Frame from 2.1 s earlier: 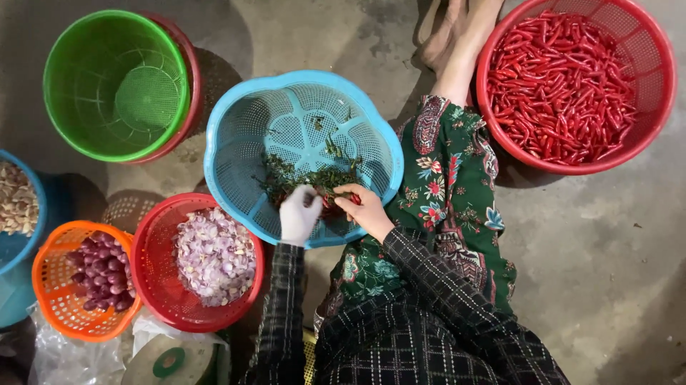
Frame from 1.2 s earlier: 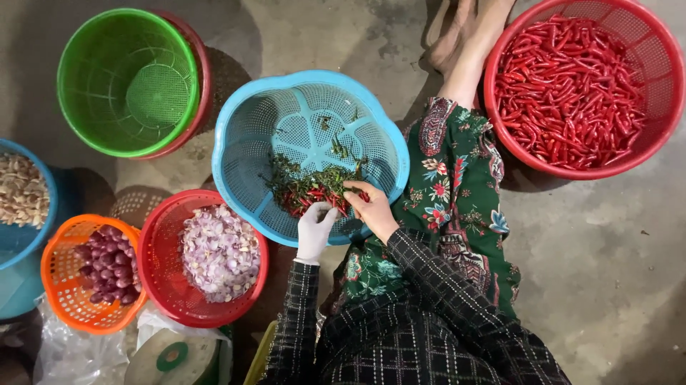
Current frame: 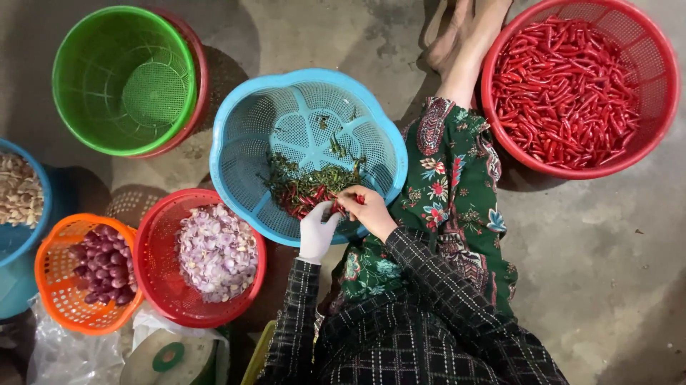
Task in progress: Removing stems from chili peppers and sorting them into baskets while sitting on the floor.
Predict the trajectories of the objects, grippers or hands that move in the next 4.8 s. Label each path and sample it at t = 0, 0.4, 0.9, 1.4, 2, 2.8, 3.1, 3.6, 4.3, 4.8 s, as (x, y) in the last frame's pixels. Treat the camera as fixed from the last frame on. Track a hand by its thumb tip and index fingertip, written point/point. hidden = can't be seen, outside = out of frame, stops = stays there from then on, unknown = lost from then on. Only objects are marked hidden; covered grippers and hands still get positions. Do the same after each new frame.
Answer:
handful of red chili peppers: (357, 200) (355, 203) (350, 213) (354, 208) (355, 201) (351, 214) (354, 211) (354, 200) (362, 214) (351, 204)
left hand: (340, 216)/(336, 205) (345, 215)/(338, 217) (352, 225)/(347, 230) (310, 199)/(303, 197) (324, 200)/(325, 199) (298, 201)/(288, 196) (299, 201)/(291, 194) (332, 202)/(328, 194) (347, 220)/(348, 219) (302, 212)/(302, 207)
right hand: (340, 200)/(339, 196) (339, 205)/(340, 203) (344, 199)/(344, 207) (336, 201)/(345, 213) (341, 202)/(340, 195) (339, 203)/(339, 212) (337, 204)/(345, 213) (340, 203)/(340, 190) (347, 193)/(349, 202) (336, 205)/(340, 208)

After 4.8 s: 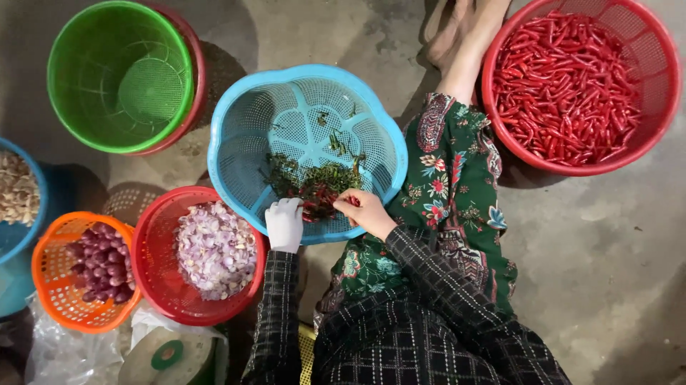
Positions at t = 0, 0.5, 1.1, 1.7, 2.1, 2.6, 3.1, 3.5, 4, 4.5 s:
handful of red chili peppers: (350, 202) (352, 200) (362, 205) (352, 211) (309, 246) hidden hidden hidden hidden hidden
handful of red chili peppers: hidden hidden hidden hidden hidden hidden hidden (329, 194) (344, 193) (356, 200)
left hand: (302, 210)/(302, 205) (345, 216)/(346, 216) (320, 196)/(328, 195) (327, 202)/(324, 200) (290, 251)/(291, 246) (228, 245)/(223, 235) (299, 214)/(295, 205) (321, 209)/(316, 202) (338, 208)/(339, 210) (315, 206)/(303, 200)
right hand: (336, 203)/(340, 206) (339, 204)/(345, 198) (350, 187)/(349, 191) (338, 201)/(340, 204) (296, 240)/(295, 243) (477, 119)/(476, 110) (348, 172)/(344, 167) (332, 200)/(333, 186) (350, 179)/(349, 183) (349, 186)/(342, 184)

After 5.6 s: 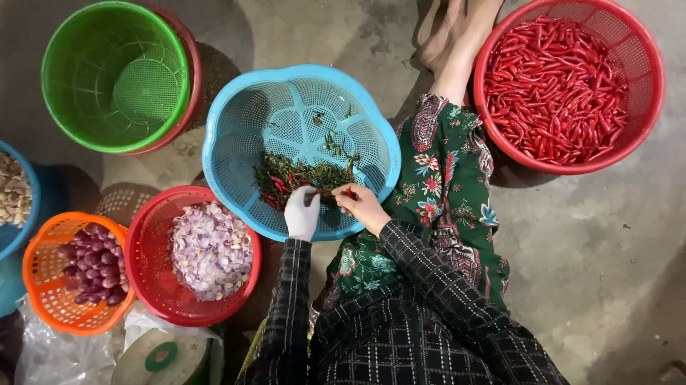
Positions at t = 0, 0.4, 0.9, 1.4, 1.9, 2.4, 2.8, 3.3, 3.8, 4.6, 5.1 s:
left hand: (318, 198)/(315, 193) (335, 214)/(336, 213) (313, 202)/(314, 200) (309, 195)/(306, 188) (345, 219)/(343, 219) (304, 193)/(297, 191) (315, 195)/(316, 189) (308, 188)/(306, 186) (331, 204)/(326, 200) (333, 202)/(332, 196) (327, 213)/(330, 211)
right hand: (338, 197)/(334, 193) (335, 199)/(336, 196) (342, 187)/(342, 197) (332, 204)/(332, 193) (342, 192)/(341, 199) (336, 201)/(333, 197) (338, 195)/(336, 199) (343, 184)/(349, 201) (337, 195)/(336, 195) stops

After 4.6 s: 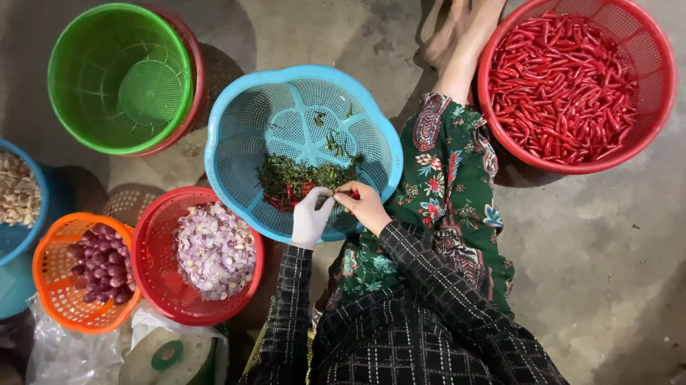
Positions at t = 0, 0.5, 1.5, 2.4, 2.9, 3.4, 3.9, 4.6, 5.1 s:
handful of red chili peppers: (352, 195) (349, 196) (356, 207) (348, 195) (341, 210) (345, 202) (343, 203) (342, 213) (343, 203)
left hand: (333, 201)/(333, 195) (327, 212)/(331, 210) (325, 205)/(324, 206) (330, 192)/(325, 189) (302, 195)/(299, 190) (315, 195)/(312, 193) (328, 210)/(329, 210) (317, 203)/(303, 208) (331, 215)/(332, 213)
right hand: (336, 197)/(337, 192) (337, 194)/(337, 192) (344, 191)/(343, 193) (334, 197)/(334, 190) (336, 194)/(336, 197) (330, 201)/(327, 197) stops

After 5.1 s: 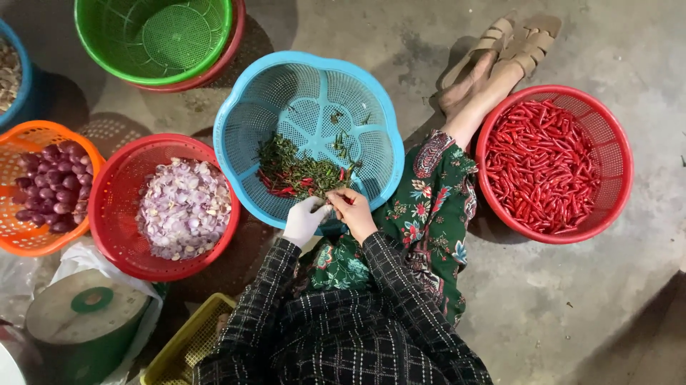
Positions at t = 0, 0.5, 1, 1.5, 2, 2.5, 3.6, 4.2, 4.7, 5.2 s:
left hand: (327, 209)/(327, 207) (328, 193)/(331, 202) (342, 180)/(334, 179) (339, 176)/(337, 171) (324, 199)/(324, 204) (311, 198)/(307, 193) (325, 199)/(329, 203) (340, 212)/(342, 214) (296, 161)/(305, 146) (297, 162)/(291, 163)
right hand: (330, 195)/(330, 194) (345, 183)/(347, 196) (338, 199)/(336, 195) (342, 194)/(339, 190) (340, 191)/(338, 194) (339, 194)/(341, 199) (340, 191)/(338, 187) (359, 177)/(348, 188) (358, 178)/(350, 192) (341, 191)/(340, 190)

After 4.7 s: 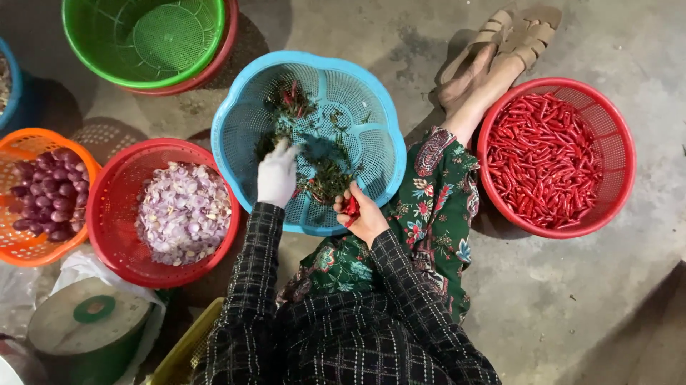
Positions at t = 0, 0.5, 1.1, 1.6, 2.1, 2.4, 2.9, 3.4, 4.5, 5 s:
left hand: (290, 164)/(298, 149) (291, 165)/(284, 166) (307, 185)/(303, 177) (327, 208)/(329, 206) (325, 202)/(329, 206) (335, 213)/(335, 215) (308, 188)/(297, 183) (327, 210)/(326, 203) (313, 194)/(311, 191) (322, 192)/(324, 189)
right hand: (352, 180)/(345, 194) (336, 194)/(335, 193) (333, 196)/(330, 190) (340, 193)/(337, 195) (337, 191)/(336, 197) (339, 192)/(339, 195) (353, 184)/(351, 196) (333, 199)/(332, 195) (495, 173)/(487, 168) (349, 186)/(348, 187)

